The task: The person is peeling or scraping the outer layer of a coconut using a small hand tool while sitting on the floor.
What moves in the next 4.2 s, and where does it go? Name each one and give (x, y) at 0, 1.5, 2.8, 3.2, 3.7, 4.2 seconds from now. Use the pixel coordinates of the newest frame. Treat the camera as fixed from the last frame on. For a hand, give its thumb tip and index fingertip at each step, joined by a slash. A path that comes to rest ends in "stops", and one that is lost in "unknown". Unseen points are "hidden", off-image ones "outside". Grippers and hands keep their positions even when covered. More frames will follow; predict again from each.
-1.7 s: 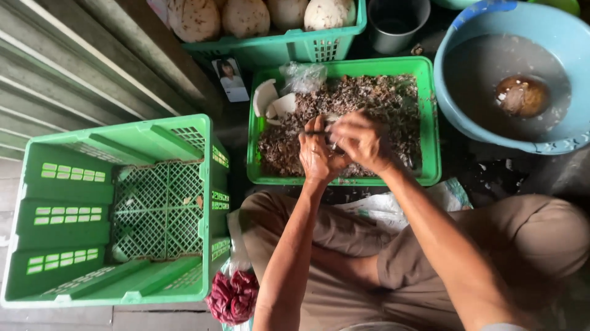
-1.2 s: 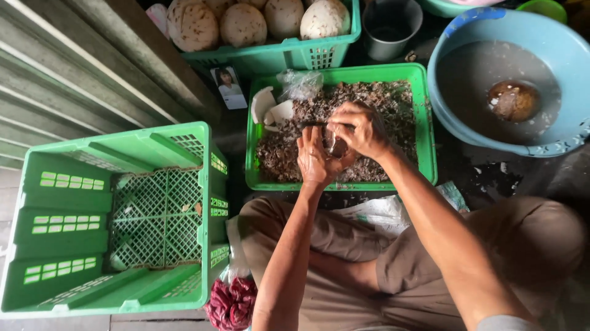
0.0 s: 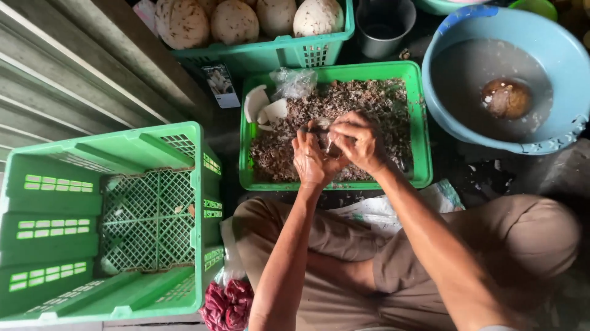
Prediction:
small dark peeling tool: (323, 131) (310, 136) (365, 135) (361, 136) stops
left hand: (349, 155)/(317, 121) (352, 154)/(316, 121) (362, 150)/(298, 121) (348, 148)/(301, 122) (350, 159)/(307, 126) (343, 165)/(332, 113)
right hand: (331, 135)/(329, 134) (319, 135)/(318, 133) (364, 134)/(360, 136) (361, 135)/(357, 137) (358, 137)/(355, 135) (360, 140)/(358, 136)

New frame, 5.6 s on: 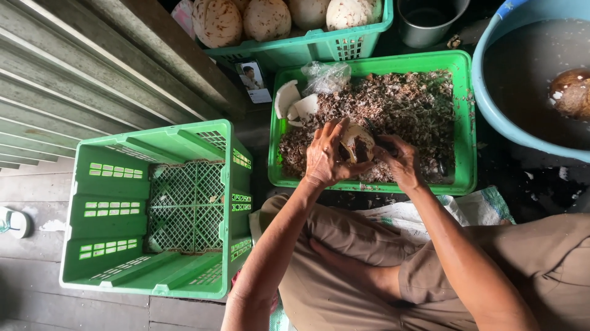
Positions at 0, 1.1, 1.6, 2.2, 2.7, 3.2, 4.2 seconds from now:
partly peeled coconut: (352, 147) (346, 151) (344, 151) (340, 154) (345, 146) (349, 148) (351, 148)
small dark peeling tool: (378, 141) (335, 129) (334, 132) (332, 135) (378, 124) (382, 145) (389, 135)
right hand: (368, 150)/(374, 137) (349, 129)/(348, 131) (348, 136)/(348, 136) (347, 141)/(344, 141) (382, 130)/(383, 128) (385, 151)/(382, 150) (395, 146)/(393, 144)

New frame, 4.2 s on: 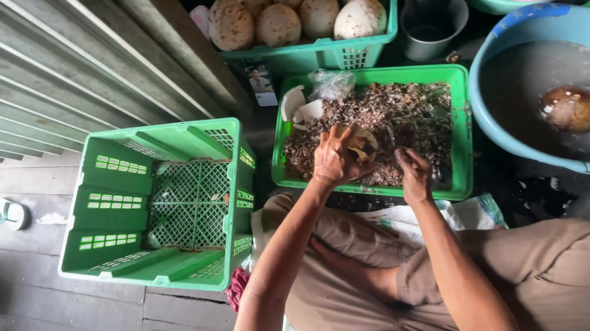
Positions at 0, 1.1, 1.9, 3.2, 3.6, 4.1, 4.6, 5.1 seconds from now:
small dark peeling tool: (393, 141) (346, 142) (354, 140) (363, 138) (377, 133) (349, 134) (382, 139) (382, 131)
left hand: (364, 171)/(357, 123) (372, 156)/(356, 125) (374, 162)/(358, 130) (372, 154)/(356, 126) (374, 164)/(358, 128) (375, 162)/(356, 127) (366, 166)/(361, 124) (370, 159)/(351, 124)
right hand: (398, 151)/(396, 150) (361, 145)/(360, 147) (361, 142)/(361, 142) (370, 145)/(370, 143) (382, 142)/(381, 141) (360, 140)/(361, 140) (387, 147)/(386, 146) (385, 136)/(383, 136)

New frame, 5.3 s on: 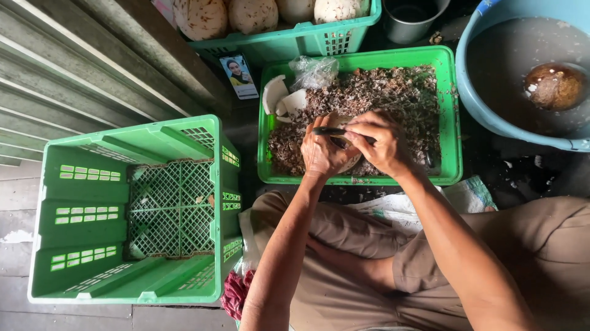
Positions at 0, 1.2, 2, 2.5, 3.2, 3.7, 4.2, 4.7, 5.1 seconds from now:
small dark peeling tool: (330, 131) (371, 129) (325, 127) (332, 127) (325, 127) (355, 108) (323, 132) (356, 110) (391, 116)
left hand: (364, 146)/(340, 113) (361, 162)/(339, 108) (361, 144)/(334, 116) (362, 142)/(333, 114) (363, 148)/(341, 116) (353, 156)/(341, 112) (358, 153)/(342, 112) (358, 154)/(335, 112) (359, 164)/(325, 102)
right hand: (351, 129)/(350, 130) (369, 133)/(369, 133) (340, 126)/(342, 127) (347, 130)/(344, 128) (338, 128)/(337, 130) (363, 118)/(363, 119) (339, 129)/(337, 130) (362, 117)/(362, 115) (393, 126)/(391, 127)

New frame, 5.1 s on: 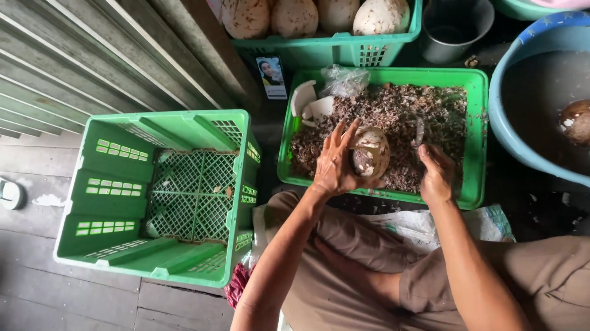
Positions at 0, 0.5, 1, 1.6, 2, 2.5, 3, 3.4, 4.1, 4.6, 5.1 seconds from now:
small dark peeling tool: (420, 136) (397, 152) (397, 155) (399, 153) (400, 154) (369, 144) (373, 128) (377, 135) (411, 139) (383, 147) (388, 135)
left hand: (383, 182)/(356, 115) (381, 180)/(362, 127) (386, 193)/(370, 127) (388, 184)/(374, 126) (394, 173)/(374, 125) (392, 167)/(373, 127) (395, 169)/(376, 131) (394, 168)/(377, 139) (388, 181)/(403, 121) (389, 171)/(386, 131) (389, 169)/(383, 138)
right hand: (422, 147)/(419, 147) (398, 153)/(399, 149) (393, 154)/(391, 148) (396, 152)/(394, 146) (396, 155)/(394, 150) (383, 151)/(381, 148) (384, 133)/(382, 132) (382, 141)/(378, 138) (416, 147)/(416, 146) (394, 154)/(392, 151) (395, 140)/(392, 139)

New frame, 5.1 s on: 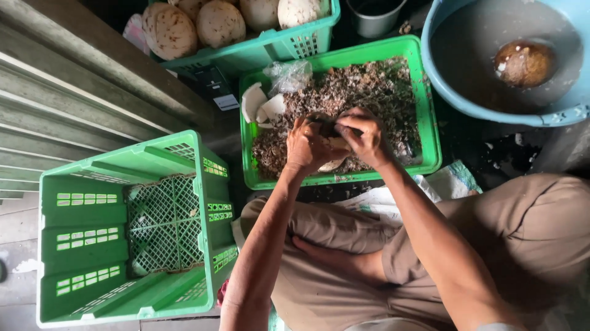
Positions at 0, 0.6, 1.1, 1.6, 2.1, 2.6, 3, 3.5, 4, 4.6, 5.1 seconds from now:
partly peeled coconut: (328, 147) (327, 146) (329, 147) (329, 147) (331, 146) (317, 138) stops
small dark peeling tool: (330, 122) (316, 136) (331, 127) (331, 122) (362, 121) (368, 122) (365, 123) (364, 110) (356, 115) stops
left hand: (341, 153)/(330, 125) (339, 152)/(333, 119) (329, 141)/(329, 116) (329, 142)/(328, 126) (330, 152)/(335, 119) (322, 148)/(288, 120) (287, 218)/(262, 199) (251, 289)/(246, 296) (253, 293)/(249, 279) (250, 185)/(234, 180) (249, 165)/(238, 159)
right hand: (338, 126)/(335, 125) (331, 138)/(329, 138) (341, 134)/(341, 128) (340, 127)/(339, 125) (366, 127)/(364, 126) (372, 130)/(372, 129) (370, 131)/(371, 127) (368, 123)/(366, 120) (362, 128)/(361, 122) stops

